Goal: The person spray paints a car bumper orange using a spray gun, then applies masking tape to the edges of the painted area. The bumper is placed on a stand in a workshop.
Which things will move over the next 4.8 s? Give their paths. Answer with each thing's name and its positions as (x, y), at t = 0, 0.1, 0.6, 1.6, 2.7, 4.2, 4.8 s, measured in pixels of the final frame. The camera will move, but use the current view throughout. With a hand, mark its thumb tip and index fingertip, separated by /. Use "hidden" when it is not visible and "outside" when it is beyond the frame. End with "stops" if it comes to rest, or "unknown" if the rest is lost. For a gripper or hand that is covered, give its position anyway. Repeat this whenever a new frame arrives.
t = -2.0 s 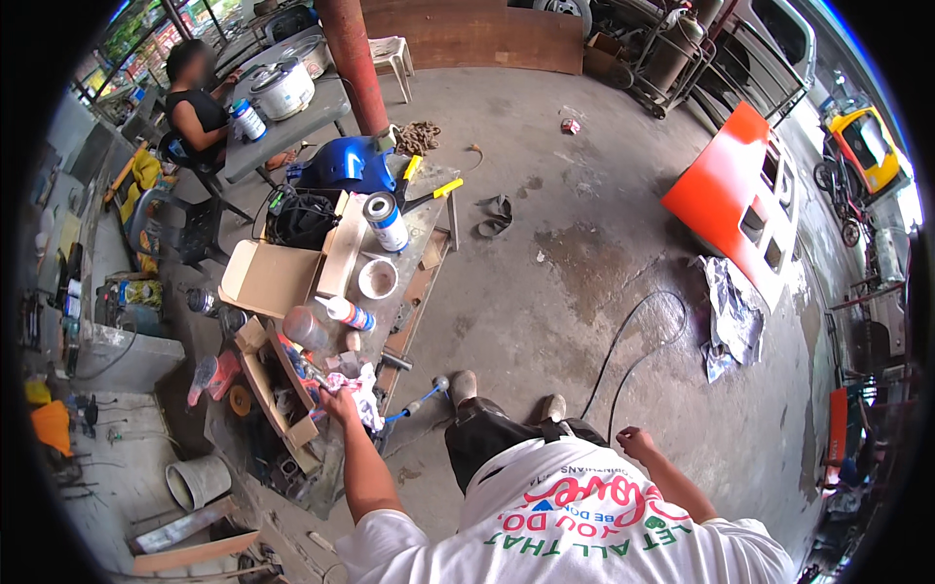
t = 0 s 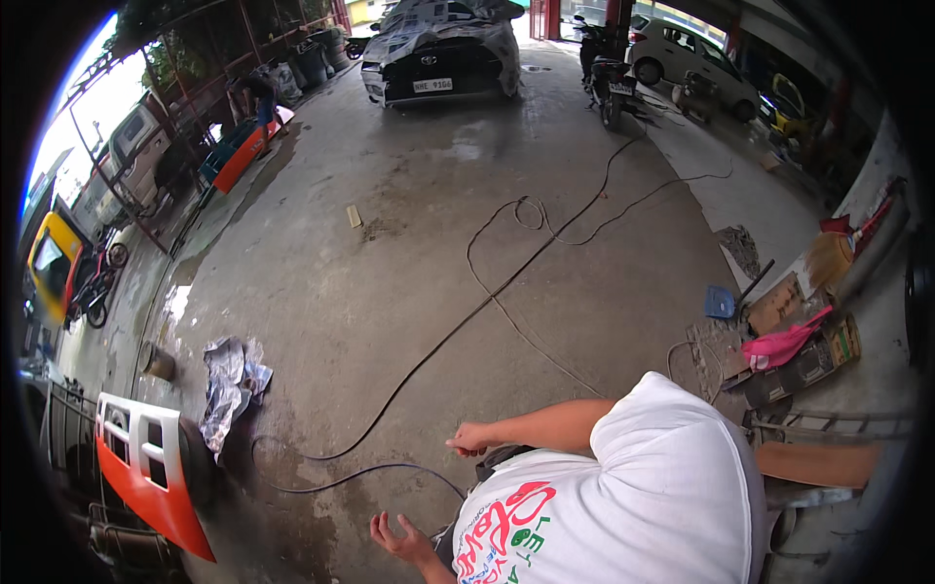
left hand: (401, 521)/(386, 517) (424, 478)/(409, 469) (547, 295)/(538, 280) (584, 140)/(583, 138) (495, 62)/(495, 64) (467, 15)/(468, 15) (472, 16)/(473, 17)
right hand: (446, 444)/(462, 454) (448, 422)/(455, 438) (534, 292)/(509, 302) (584, 149)/(583, 152) (519, 87)/(519, 90) (488, 12)/(492, 9) (486, 13)/(488, 11)

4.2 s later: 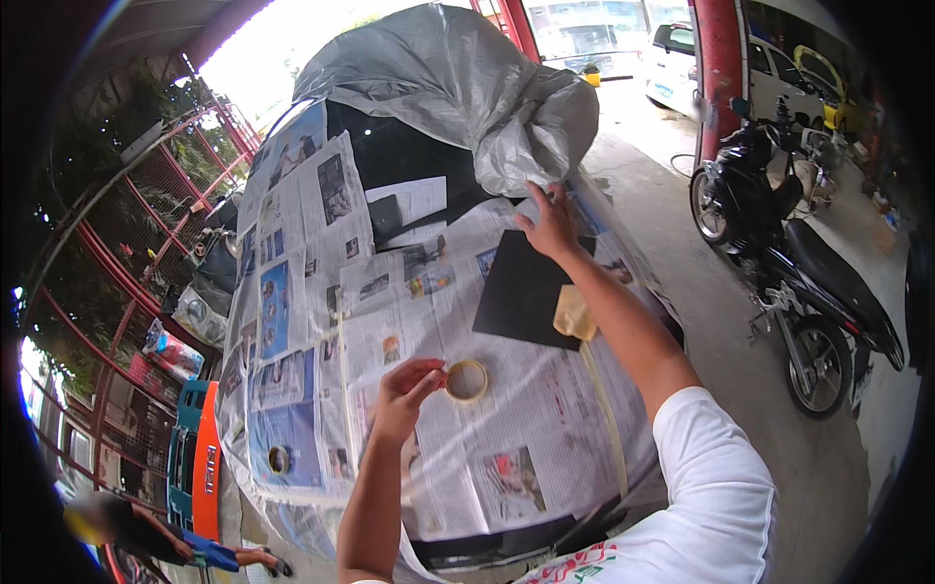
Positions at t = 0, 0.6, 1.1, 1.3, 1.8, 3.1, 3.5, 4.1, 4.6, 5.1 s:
silver-gray car cover: (475, 91) (478, 127) (494, 154) (457, 164) (388, 197) (401, 200) (404, 206) (404, 225) (208, 362) (208, 362)
roll of cream masking tape: (466, 381) (466, 381) (466, 381) (466, 381) (466, 381) (466, 381) (466, 381) (466, 381) (466, 381) (444, 398)
left hand: (436, 375)/(440, 366) (446, 259)/(449, 261) (438, 155)/(436, 160) (381, 204)/(377, 205) (383, 300)/(380, 297) (417, 257)/(409, 249) (413, 243)/(396, 235) (409, 268)/(404, 260) (289, 480)/(285, 469) (287, 465)/(275, 455)
right hand: (519, 219)/(530, 188) (486, 182)/(492, 168) (496, 195)/(491, 184) (480, 194)/(478, 185) (410, 270)/(410, 249) (431, 230)/(427, 218) (426, 233)/(426, 215) (425, 237)/(423, 223) (469, 408)/(458, 393) (458, 426)/(453, 417)

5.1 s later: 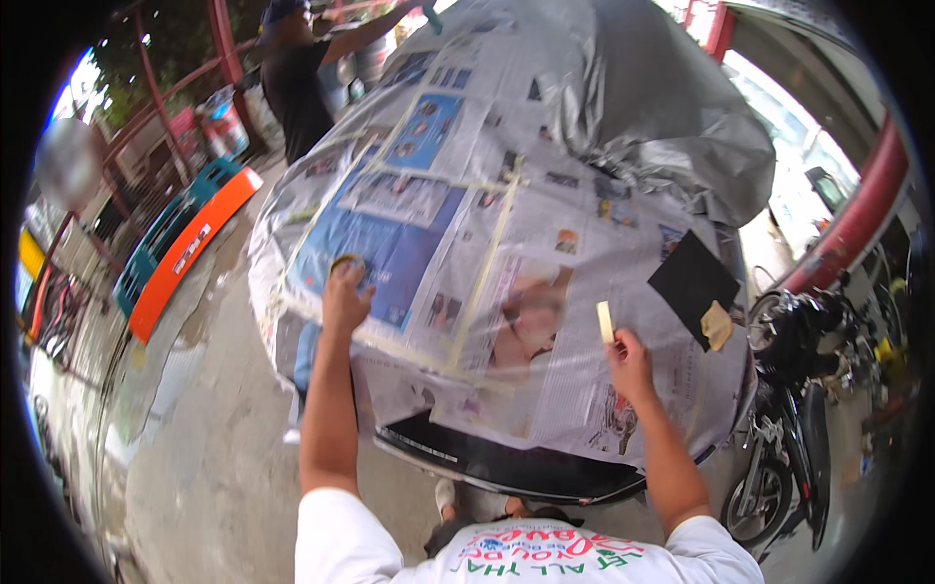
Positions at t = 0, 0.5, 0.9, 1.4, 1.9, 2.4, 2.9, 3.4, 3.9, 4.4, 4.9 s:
roll of cream masking tape: (606, 323) (499, 398) (404, 524) outside hidden hidden hidden hidden hidden hidden hidden
left hand: (376, 285)/(368, 266) (511, 438)/(494, 362) (381, 535)/(368, 519) outside unknown
right hand: (608, 354)/(609, 344) (496, 444)/(503, 427) (428, 538)/(411, 525) outside unknown

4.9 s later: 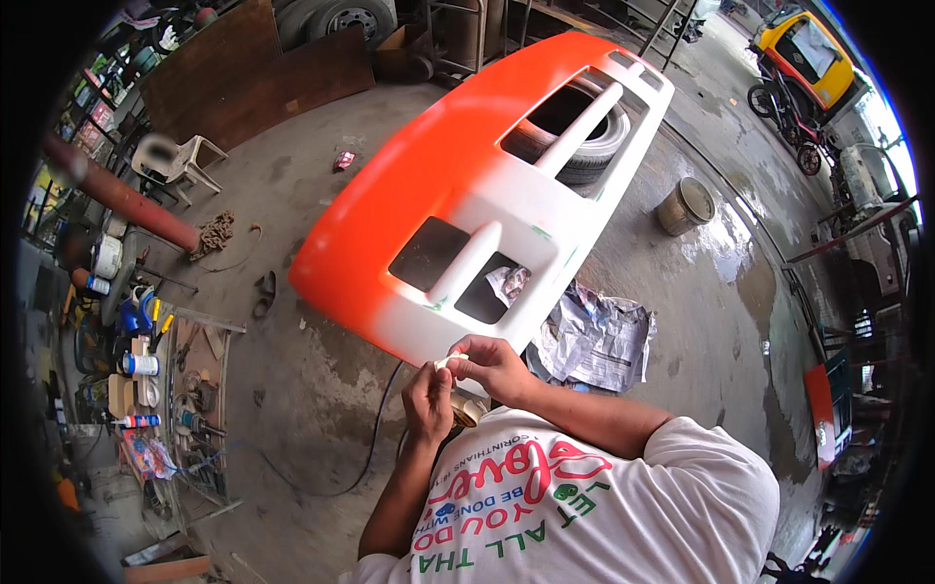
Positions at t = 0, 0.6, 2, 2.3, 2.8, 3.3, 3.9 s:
roll of cream masking tape: (462, 413) (461, 454) (469, 435) (477, 444) (479, 439) (476, 415) (397, 374)
small piece of masking tape: (450, 361) (484, 170) (487, 160) (476, 168) (469, 163) (490, 139) (415, 376)
left hand: (445, 368)/(450, 373) (452, 413)/(447, 422) (458, 402)/(451, 406) (464, 412)/(457, 416) (465, 410)/(456, 414) (463, 389)/(458, 391) (403, 379)/(401, 378)
right hand: (453, 363)/(448, 362) (486, 170)/(486, 170) (486, 159)/(488, 158) (478, 165)/(480, 164) (470, 157)/(472, 158) (499, 142)/(487, 141) (429, 381)/(411, 375)

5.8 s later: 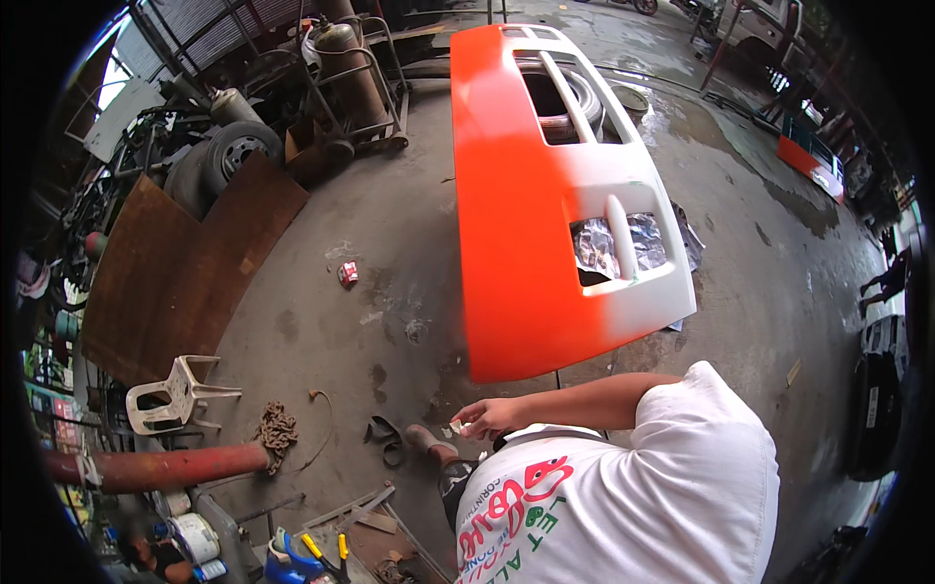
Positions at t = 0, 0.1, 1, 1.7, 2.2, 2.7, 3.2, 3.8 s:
roll of cream masking tape: hidden hidden hidden hidden hidden hidden (347, 127) (380, 99)
small piece of masking tape: (462, 426) (429, 421) (408, 355) (383, 254) (400, 206) (400, 157) (412, 94) (431, 92)
left hand: (450, 523)/(463, 532) (390, 505)/(400, 512) (322, 416)/(322, 418) (305, 312)/(301, 323) (324, 214)/(318, 221) (344, 166)/(339, 171) (352, 127)/(354, 128) (383, 99)/(382, 100)
right hand: (460, 434)/(451, 428) (426, 426)/(419, 420) (406, 350)/(406, 353) (372, 247)/(382, 256) (403, 202)/(400, 206) (398, 156)/(404, 156) (420, 89)/(414, 94) (435, 91)/(433, 93)

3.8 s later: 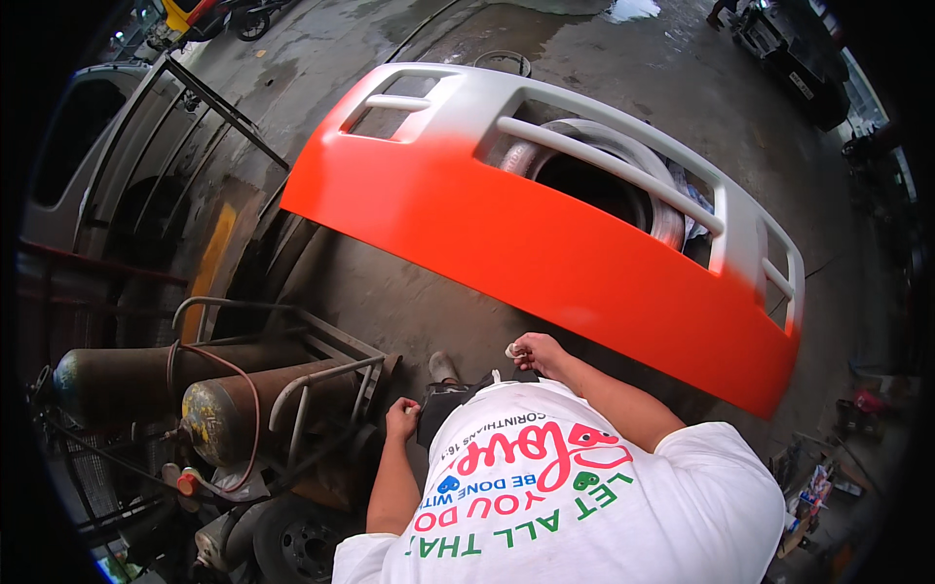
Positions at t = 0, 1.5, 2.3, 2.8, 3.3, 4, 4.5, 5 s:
roll of cream masking tape: (412, 410) (415, 376) (400, 333) (375, 318) hidden hidden hidden hidden
small piece of masking tape: (513, 350) (489, 335) (415, 337) (396, 317) (407, 200) (411, 174) (431, 171) (450, 158)
left hand: (417, 407)/(413, 407) (418, 374)/(417, 371) (402, 339)/(410, 343) (381, 324)/(386, 328) (316, 347)/(318, 351) (275, 272)/(277, 277) (279, 284)/(280, 286) (276, 276)/(277, 278)
right hand: (517, 343)/(516, 348) (491, 338)/(490, 340) (418, 342)/(418, 335) (396, 322)/(397, 322) (409, 202)/(413, 201) (410, 171)/(416, 177) (430, 173)/(431, 176) (447, 158)/(453, 162)

